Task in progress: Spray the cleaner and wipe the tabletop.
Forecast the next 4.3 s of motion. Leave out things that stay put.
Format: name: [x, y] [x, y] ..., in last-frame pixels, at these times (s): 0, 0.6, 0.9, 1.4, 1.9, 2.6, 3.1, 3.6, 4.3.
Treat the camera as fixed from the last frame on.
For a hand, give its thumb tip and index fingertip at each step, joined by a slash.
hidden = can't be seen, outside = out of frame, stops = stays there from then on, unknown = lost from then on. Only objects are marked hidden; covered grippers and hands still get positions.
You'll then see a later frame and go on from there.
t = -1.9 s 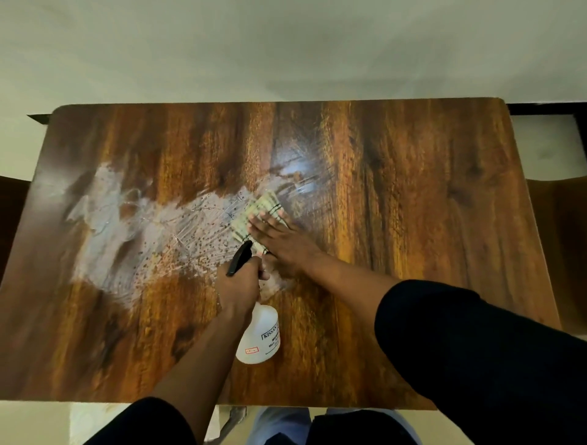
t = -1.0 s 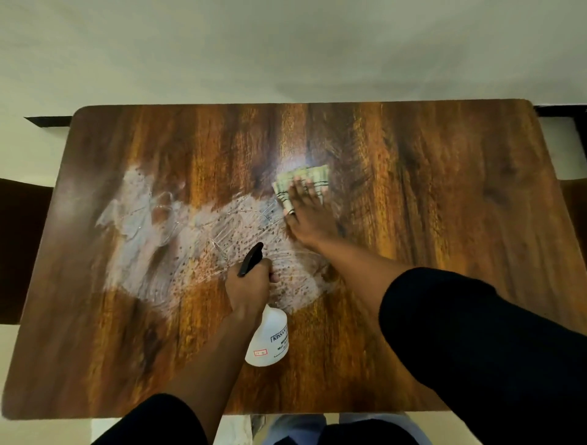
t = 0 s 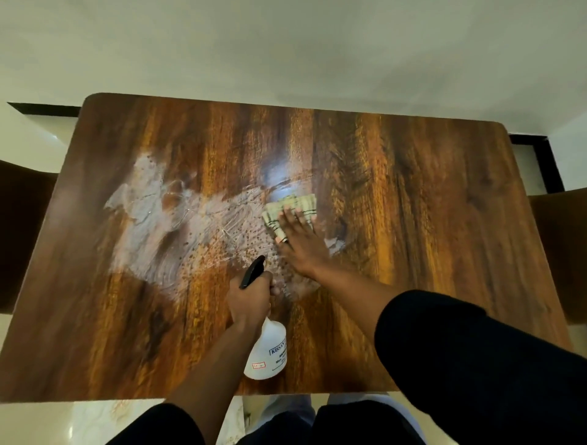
white spray bottle with black nozzle: [263, 331] [270, 351] [272, 365] [285, 388] [298, 403] [261, 391] [218, 370] [206, 359] [205, 354]
folded checked cloth: [290, 215] [386, 249] [344, 261] [349, 265] [352, 270] [328, 243] [246, 266] [289, 221] [241, 282]
left hand: [268, 276]/[274, 283] [279, 292]/[281, 298] [279, 303]/[278, 307] [285, 321]/[290, 328] [293, 336]/[299, 343] [255, 327]/[263, 334] [212, 309]/[219, 314] [205, 299]/[212, 305] [208, 295]/[216, 301]
right hand: [277, 239]/[283, 211] [366, 264]/[378, 242] [324, 283]/[336, 253] [342, 290]/[344, 260] [334, 298]/[342, 265] [318, 268]/[321, 238] [239, 300]/[237, 266] [278, 243]/[285, 215] [244, 317]/[236, 284]

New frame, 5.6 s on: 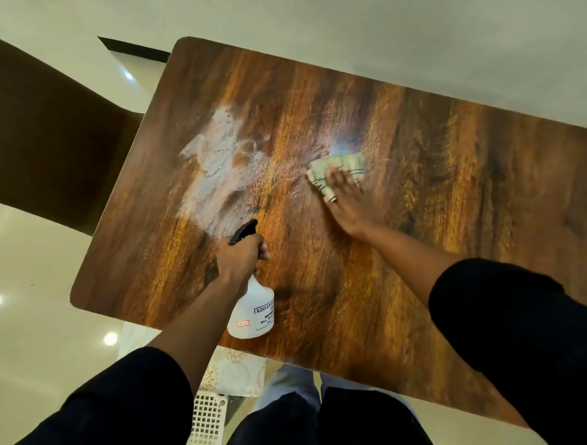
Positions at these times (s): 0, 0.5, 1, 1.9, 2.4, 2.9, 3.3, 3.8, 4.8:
white spray bottle with black nozzle: [250, 294] [244, 286] [244, 286] [225, 287] [198, 277] [186, 253] [186, 249] [178, 249] [180, 256]
folded checked cloth: [335, 174] [289, 174] [329, 161] [255, 191] [282, 147] [267, 123] [222, 134] [235, 104] [247, 91]
left hand: [259, 239]/[264, 248] [250, 234]/[251, 233] [250, 234]/[255, 240] [228, 233]/[230, 237] [201, 225]/[198, 224] [185, 203]/[188, 206] [179, 199]/[185, 206] [173, 197]/[179, 201] [173, 203]/[180, 209]
right hand: [326, 196]/[332, 169] [272, 205]/[281, 174] [322, 186]/[327, 160] [259, 220]/[252, 192] [260, 166]/[276, 143] [256, 142]/[262, 119] [208, 159]/[215, 132] [229, 126]/[233, 102] [235, 111]/[242, 88]

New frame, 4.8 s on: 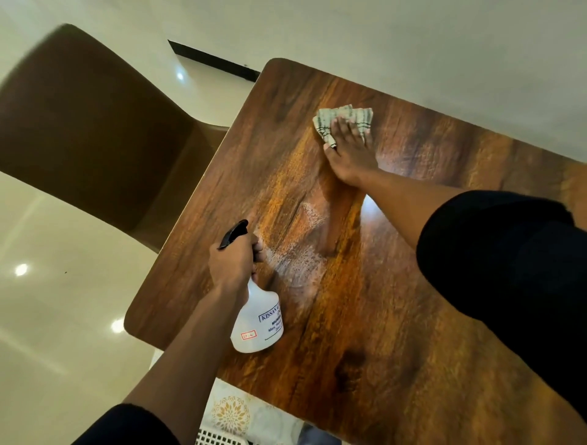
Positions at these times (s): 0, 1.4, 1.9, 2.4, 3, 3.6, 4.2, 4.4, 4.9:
white spray bottle with black nozzle: [254, 301] [261, 389] [263, 401] [270, 432] outside outside outside [281, 432] [237, 394]
folded checked cloth: [342, 124] [244, 253] [374, 235] [264, 290] [396, 258] [334, 350] [361, 290] [276, 311] [289, 197]
left hand: [253, 240]/[260, 247] [255, 318]/[263, 329] [261, 328]/[267, 333] [257, 354]/[263, 358] [288, 397]/[297, 402] [294, 431]/[303, 434] [294, 380]/[305, 387] [269, 358]/[278, 363] [227, 325]/[235, 333]
right hand: [326, 144]/[335, 120] [247, 289]/[239, 254] [356, 257]/[367, 228] [265, 328]/[256, 290] [372, 283]/[385, 251] [351, 387]/[329, 349] [338, 319]/[350, 281] [282, 354]/[267, 317] [283, 224]/[284, 193]

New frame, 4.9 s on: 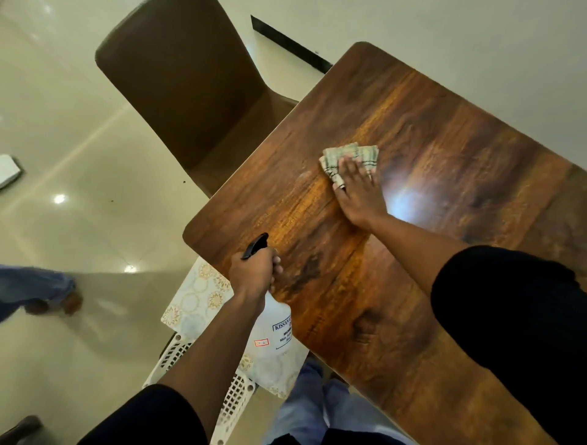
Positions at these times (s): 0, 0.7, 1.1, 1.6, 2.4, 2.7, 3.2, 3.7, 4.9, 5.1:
white spray bottle with black nozzle: [268, 310] [235, 304] [234, 322] [250, 352] [348, 436] outside outside outside outside outside
folded checked cloth: [349, 162] [233, 201] [327, 173] [291, 260] [371, 375] [469, 385] [401, 358] [305, 325] [362, 394] [397, 427]
left hand: [272, 252]/[277, 261] [231, 244]/[238, 252] [230, 261]/[238, 268] [256, 289]/[261, 297] [372, 368]/[371, 375] [373, 383]/[371, 386] [337, 386]/[341, 397] [287, 372]/[291, 382] [324, 420]/[326, 432] [352, 437]/outside
right hand: [337, 184]/[344, 158] [240, 231]/[230, 203] [308, 195]/[323, 169] [292, 292]/[288, 258] [369, 420]/[357, 379] [459, 421]/[463, 379] [374, 389]/[390, 351] [302, 367]/[296, 329] [343, 431]/[355, 391] outside/[393, 425]

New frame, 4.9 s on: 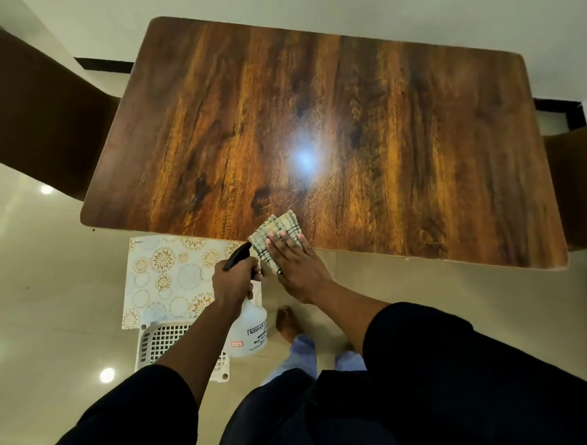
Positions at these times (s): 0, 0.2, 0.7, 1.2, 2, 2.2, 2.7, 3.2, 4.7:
white spray bottle with black nozzle: [247, 314] [266, 311] [337, 321] [380, 330] [418, 280] [422, 267] [435, 253] [450, 253] [527, 228]
folded checked cloth: [276, 239] [309, 243] [424, 251] [464, 254] [527, 260] [553, 262] [525, 263] [571, 261] [560, 161]
left hand: [253, 263]/[258, 269] [276, 260]/[281, 267] [352, 272]/[352, 276] [392, 279]/[393, 284] [448, 249]/[456, 245] [456, 241]/[458, 251] [477, 235]/[475, 243] [494, 232]/[485, 240] [546, 195]/[547, 203]
right hand: [278, 271]/[271, 240] [311, 275]/[306, 244] [420, 279]/[419, 250] [442, 272]/[454, 249] [514, 278]/[518, 259] [530, 268]/[546, 258] [500, 266]/[519, 259] [548, 264]/[562, 257] [553, 176]/[553, 159]

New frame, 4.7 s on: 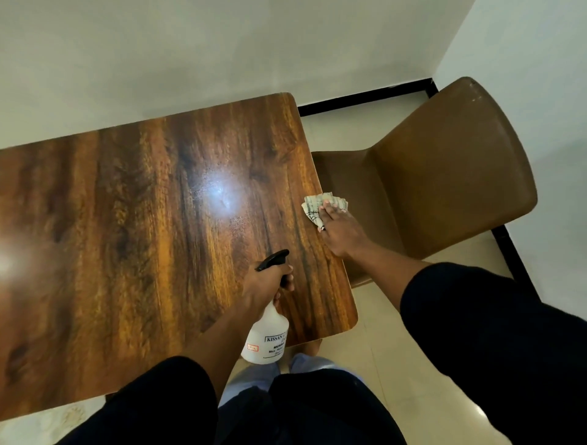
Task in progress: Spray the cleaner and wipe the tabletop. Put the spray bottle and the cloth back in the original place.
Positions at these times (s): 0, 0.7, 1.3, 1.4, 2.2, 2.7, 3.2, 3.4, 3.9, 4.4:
white spray bottle with black nozzle: [268, 319] [270, 307] [266, 293] [265, 296] [229, 337] [113, 424] outside outside outside outside
folded checked cloth: [324, 208] [321, 206] [305, 160] [308, 171] [289, 238] [156, 323] outside outside outside outside
left hand: [288, 270]/[291, 278] [289, 260]/[291, 267] [278, 246]/[279, 253] [277, 248]/[275, 253] [237, 282]/[240, 282] [100, 362]/[115, 363] outside outside outside outside
right hand: [318, 228]/[321, 205] [314, 225]/[319, 202] [297, 178]/[302, 158] [299, 190]/[304, 169] [295, 219]/[300, 240] [148, 310]/[157, 309] outside outside outside outside

